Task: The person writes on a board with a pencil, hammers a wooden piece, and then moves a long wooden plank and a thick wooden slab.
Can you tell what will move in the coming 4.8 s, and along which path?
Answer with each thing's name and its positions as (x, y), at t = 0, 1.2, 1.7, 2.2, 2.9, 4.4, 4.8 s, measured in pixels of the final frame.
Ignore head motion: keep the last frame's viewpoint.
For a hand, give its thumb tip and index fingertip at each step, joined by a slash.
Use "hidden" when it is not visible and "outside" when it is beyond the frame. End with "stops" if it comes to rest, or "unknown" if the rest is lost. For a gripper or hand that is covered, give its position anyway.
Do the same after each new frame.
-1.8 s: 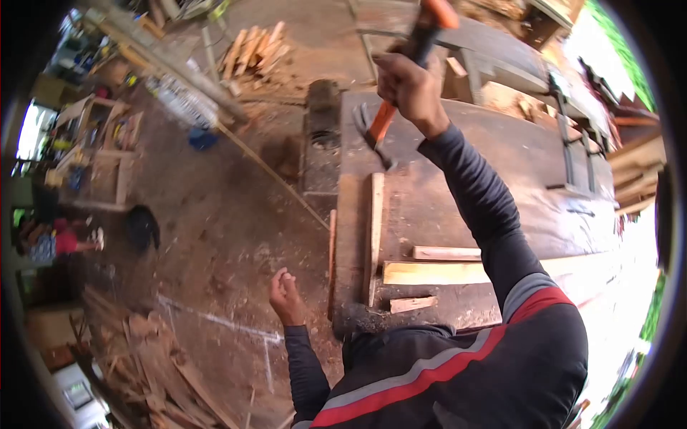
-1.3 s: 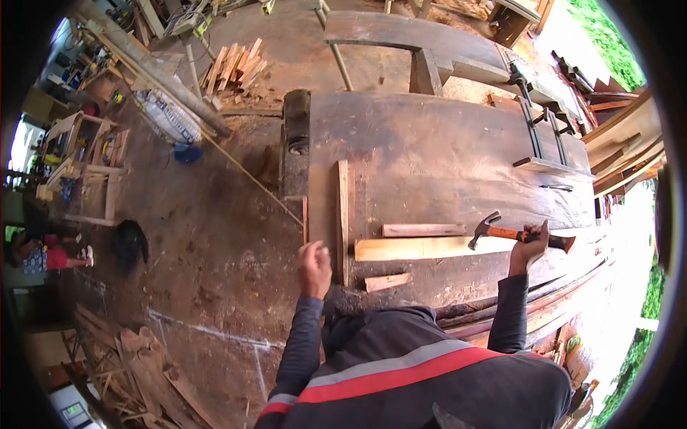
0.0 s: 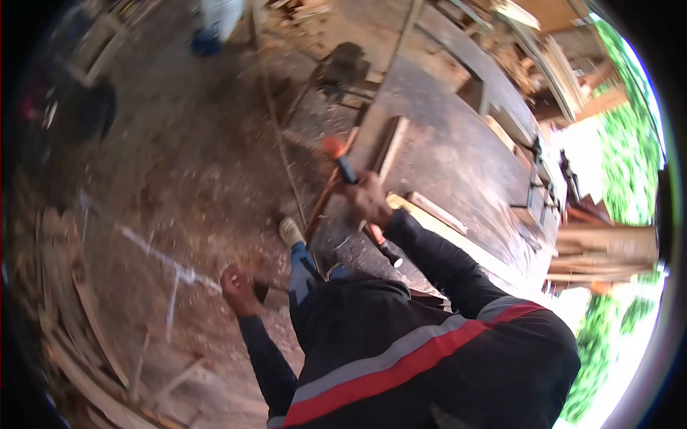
claw hammer with orange and black handle: (363, 204) (419, 250) (364, 208) (421, 266) (370, 198) (454, 276) (420, 294)
wooden stick with holes: (391, 152) (391, 152) (391, 152) (391, 152) (391, 152) (360, 187) (325, 245)
left hand: (240, 268)/(235, 264) (289, 247)/(282, 241) (254, 260)/(251, 256) (298, 240)/(295, 235) (314, 216)/(308, 208) (355, 238)/(354, 227) (311, 284)/(310, 285)
right hand: (340, 185)/(345, 191) (398, 241)/(399, 243) (333, 197)/(337, 199) (405, 269)/(411, 264) (353, 173)/(356, 177) (469, 295)/(466, 275) (439, 268)/(416, 276)

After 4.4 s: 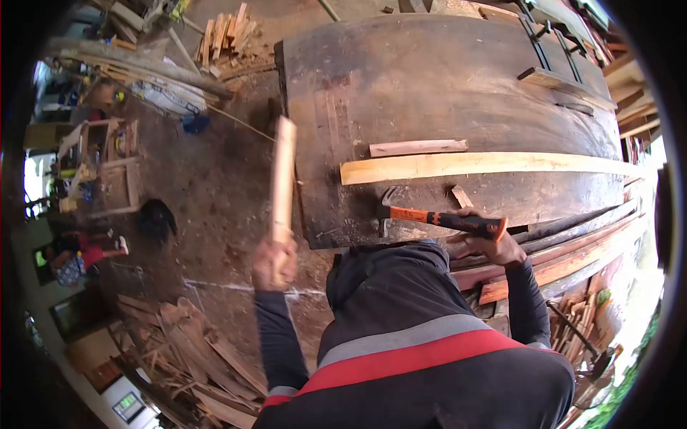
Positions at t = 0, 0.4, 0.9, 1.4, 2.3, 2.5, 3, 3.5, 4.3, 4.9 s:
claw hammer with orange and black handle: (438, 219) (422, 248) (362, 202) (350, 195) (362, 207) (360, 208) (364, 195) (355, 249) (376, 229) (469, 215)
wooden stick with holes: (282, 195) (326, 236) (334, 229) (331, 228) (322, 239) (323, 238) (320, 216) (321, 212) (323, 211) (323, 205)
left hand: (277, 245)/(287, 231) (330, 272)/(336, 272) (341, 264)/(341, 262) (336, 260)/(340, 261) (326, 265)/(334, 269) (327, 264)/(334, 270) (327, 244)/(332, 247) (329, 247)/(335, 247) (332, 249)/(338, 253) (338, 251)/(337, 253)
right hand: (467, 235)/(459, 210) (428, 213)/(414, 229) (339, 200)/(348, 202) (325, 187)/(337, 193) (350, 213)/(358, 207) (346, 216)/(353, 205) (356, 203)/(362, 197) (354, 258)/(362, 245) (363, 221)/(380, 236) (464, 231)/(470, 210)

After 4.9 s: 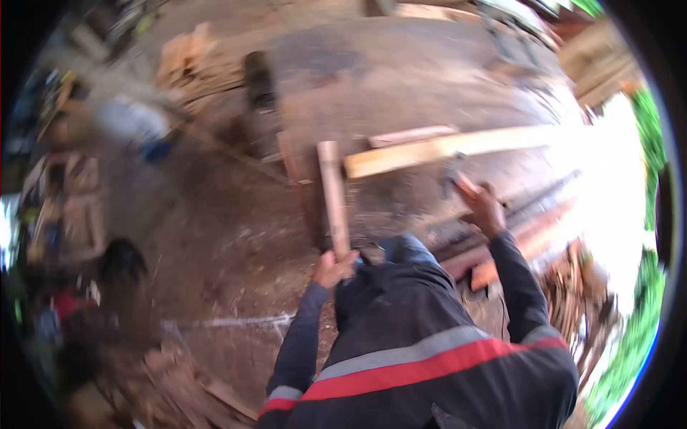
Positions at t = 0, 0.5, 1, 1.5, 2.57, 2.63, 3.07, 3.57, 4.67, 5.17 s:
claw hammer with orange and black handle: (470, 193) (435, 206) (307, 285) (225, 324) (332, 99) (330, 92) (324, 92) (292, 116) (420, 363) (467, 341)
wooden stick with holes: (335, 204) (335, 231) (252, 287) (188, 314) (245, 170) (256, 162) hidden hidden hidden hidden
short wooden offcut: hidden hidden hidden (160, 366) (218, 164) (231, 153) hidden hidden hidden hidden
left hand: (356, 251)/(351, 255) (365, 271)/(364, 261) (291, 317)/(291, 302) (215, 335)/(221, 327) (242, 187)/(240, 192) (251, 179)/(249, 183) (316, 115)/(316, 116) (246, 172)/(246, 177) (400, 90)/(386, 83) (577, 175)/(584, 163)
right hand: (468, 208)/(471, 187) (419, 207)/(424, 209) (282, 288)/(288, 287) (212, 329)/(219, 328) (319, 92)/(335, 99) (316, 90)/(332, 97) (312, 90)/(327, 94) (285, 118)/(292, 122) (420, 356)/(415, 363) (469, 335)/(461, 345)

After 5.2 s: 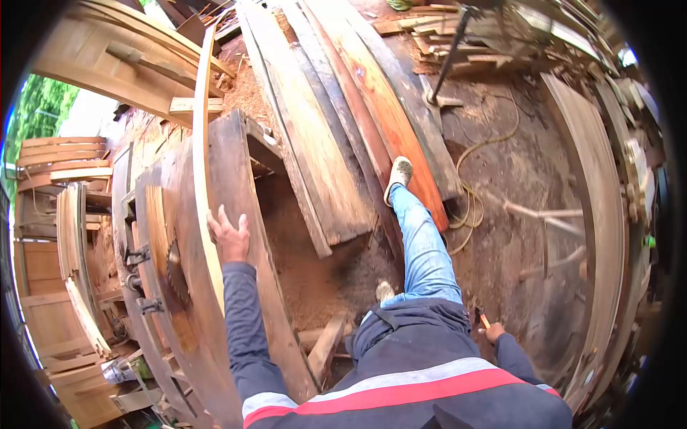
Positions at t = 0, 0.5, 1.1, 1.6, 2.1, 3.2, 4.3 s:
claw hammer with orange and black handle: (486, 325) (511, 139) (434, 42) (375, 0) outside (195, 26) (103, 112)
long pale wooden plank: (201, 177) (201, 177) (201, 177) (201, 177) (220, 159) (220, 183) (136, 275)
left hand: (243, 216)/(219, 204) (247, 170)/(229, 182) (251, 182)/(246, 195) (243, 26)/(239, 31) (217, 57)/(203, 61) (189, 103)/(182, 108) (124, 168)/(123, 185)
right hand: (478, 329)/(488, 330) (503, 142)/(512, 147) (437, 48)/(446, 47) (378, 12)/(384, 11) outside (196, 29)/(199, 25) (103, 111)/(103, 113)

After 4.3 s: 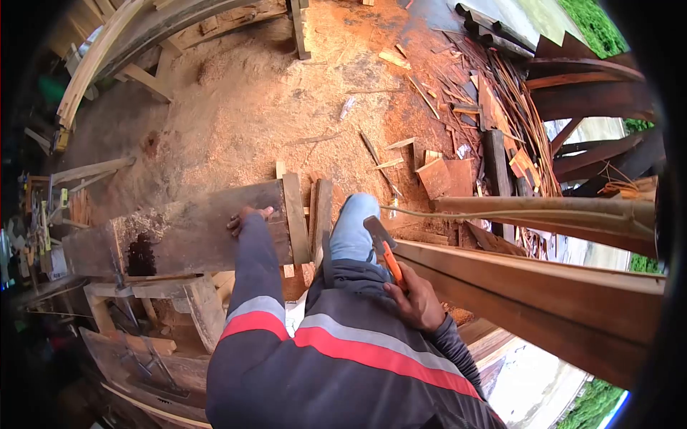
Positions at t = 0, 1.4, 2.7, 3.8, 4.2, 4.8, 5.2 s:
claw hammer with orange and black handle: (394, 268) (176, 53) (124, 159) (164, 17) (145, 15) (143, 11) (150, 0)
small reddish wooden block: hidden (96, 184) hidden (132, 15) (132, 14) (144, 15) (138, 14)
left hand: (274, 209)/(239, 214) (214, 146)/(217, 153) (149, 204)/(151, 205) (153, 22)/(151, 22) (151, 25)/(147, 22) (154, 28)/(153, 24) (150, 24)/(147, 21)
right hand: (388, 290)/(393, 265) (177, 61)/(178, 59) (128, 159)/(125, 156) (160, 18)/(169, 20) (145, 13)/(152, 11) (141, 11)/(150, 11) outside/(154, 3)

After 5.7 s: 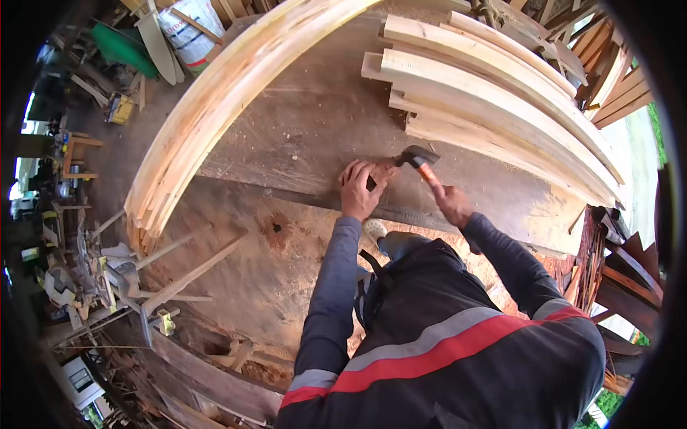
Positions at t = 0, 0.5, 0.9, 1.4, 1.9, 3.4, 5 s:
claw hammer with orange and black handle: (438, 191) (485, 175) (414, 233) hidden hidden hidden hidden
small reddish wooden block: (383, 173) (391, 179) (403, 197) hidden hidden hidden hidden
left hand: (381, 181)/(373, 164) (415, 202)/(386, 175) (392, 333)/(384, 334) (482, 345)/(484, 337) (493, 334)/(493, 329) outside outside
right hand: (433, 177)/(441, 200) (482, 178)/(488, 170) (408, 241)/(396, 231) (431, 343)/(423, 337) (415, 411)/(408, 409) (420, 428)/outside outside

